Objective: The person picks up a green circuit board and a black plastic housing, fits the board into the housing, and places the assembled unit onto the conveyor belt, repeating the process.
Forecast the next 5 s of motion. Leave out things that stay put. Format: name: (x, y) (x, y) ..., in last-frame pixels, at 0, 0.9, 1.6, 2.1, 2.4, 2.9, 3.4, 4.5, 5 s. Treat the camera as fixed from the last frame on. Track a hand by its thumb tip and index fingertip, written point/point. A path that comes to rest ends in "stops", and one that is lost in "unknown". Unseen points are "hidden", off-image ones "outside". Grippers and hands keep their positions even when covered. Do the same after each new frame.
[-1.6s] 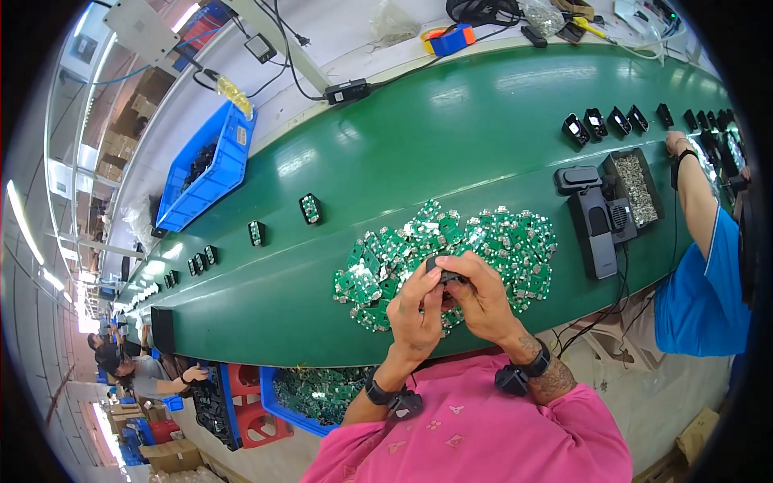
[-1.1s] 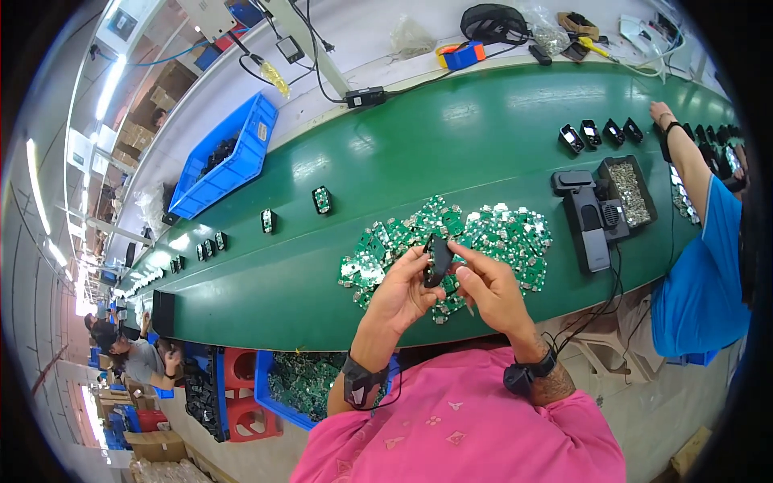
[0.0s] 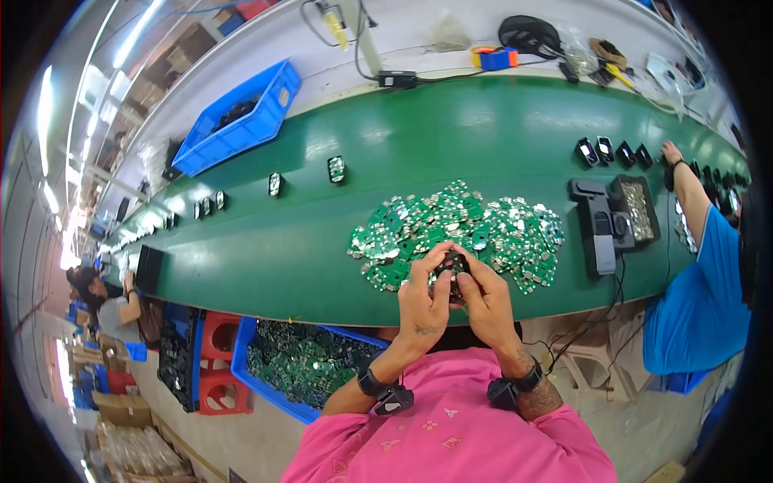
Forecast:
black housing with green circuit board: (452, 273) (480, 238) (464, 231) (464, 211) (379, 173) (367, 166) (356, 156) stops
black plastic housing: (587, 152) (587, 152) (587, 152) (587, 152) (587, 152) (572, 156) (473, 195) (422, 258) (446, 253)
green circuit board: hidden hidden hidden hidden hidden hidden hidden (472, 192) (460, 233)
left hand: (446, 272)/(440, 256) (473, 241)/(470, 222) (458, 234)/(467, 231) (475, 238)/(463, 206) (394, 191)/(383, 158) (374, 185)/(369, 151) (476, 231)/(454, 184) (423, 250)/(434, 251) (446, 244)/(453, 239)
right hand: (462, 276)/(457, 245) (496, 256)/(492, 225) (474, 249)/(475, 221) (481, 235)/(477, 213) (563, 193)/(562, 185) (577, 162)/(591, 152) (476, 205)/(494, 200) (466, 194)/(471, 184) (471, 221)/(470, 222)

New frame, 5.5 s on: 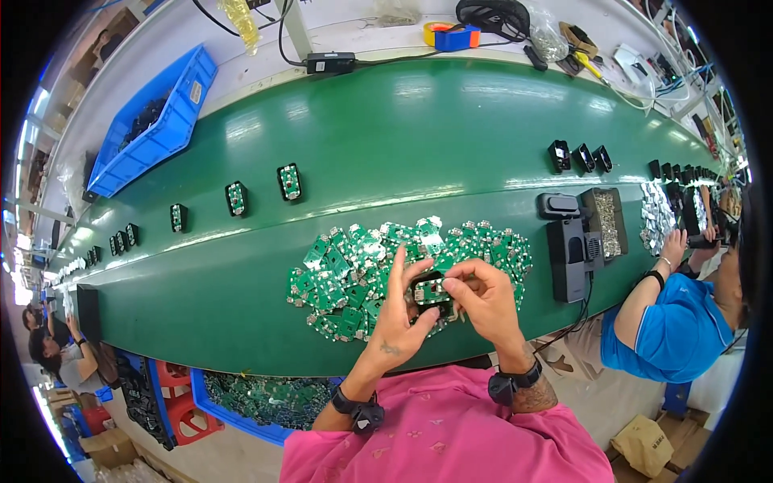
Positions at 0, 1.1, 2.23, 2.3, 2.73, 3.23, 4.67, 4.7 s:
left hand: (435, 308)/(426, 265) (441, 308)/(436, 265) (426, 308)/(438, 266) (427, 308)/(437, 267) (430, 306)/(439, 265) (437, 313)/(433, 264) (430, 289)/(430, 259) (430, 288)/(429, 260)
right hand: (448, 284)/(447, 279) (450, 297)/(444, 284) (449, 307)/(454, 304) (449, 307)/(454, 304) (449, 301)/(454, 301) (455, 289)/(456, 282) (448, 287)/(459, 301) (447, 288)/(459, 301)

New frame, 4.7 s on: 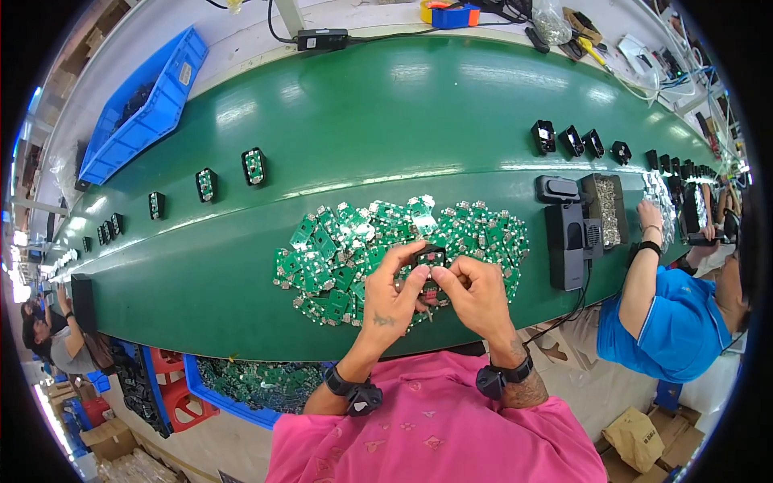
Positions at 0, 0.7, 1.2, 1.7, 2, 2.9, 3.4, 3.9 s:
black plastic housing: (430, 273) (419, 267) (377, 238) (362, 209) (297, 156) stops
green circuit board: (430, 274) (418, 269) (370, 235) (357, 209) (297, 156) stops
black plastic housing: (543, 135) (543, 135) (543, 135) (543, 135) (543, 135) (542, 132) (467, 247) (435, 259)
left hand: (421, 271)/(421, 242) (408, 256)/(407, 239) (360, 235)/(381, 230) (338, 193)/(351, 191) (285, 144)/(292, 146) (317, 171)/(298, 147) (416, 286)/(417, 251) (397, 269)/(399, 272)
right hand: (439, 272)/(452, 286) (423, 256)/(416, 233) (435, 265)/(423, 248) (438, 272)/(431, 256) (498, 246)/(490, 234) (528, 144)/(539, 145) (423, 275)/(434, 249) (471, 212)/(475, 205)

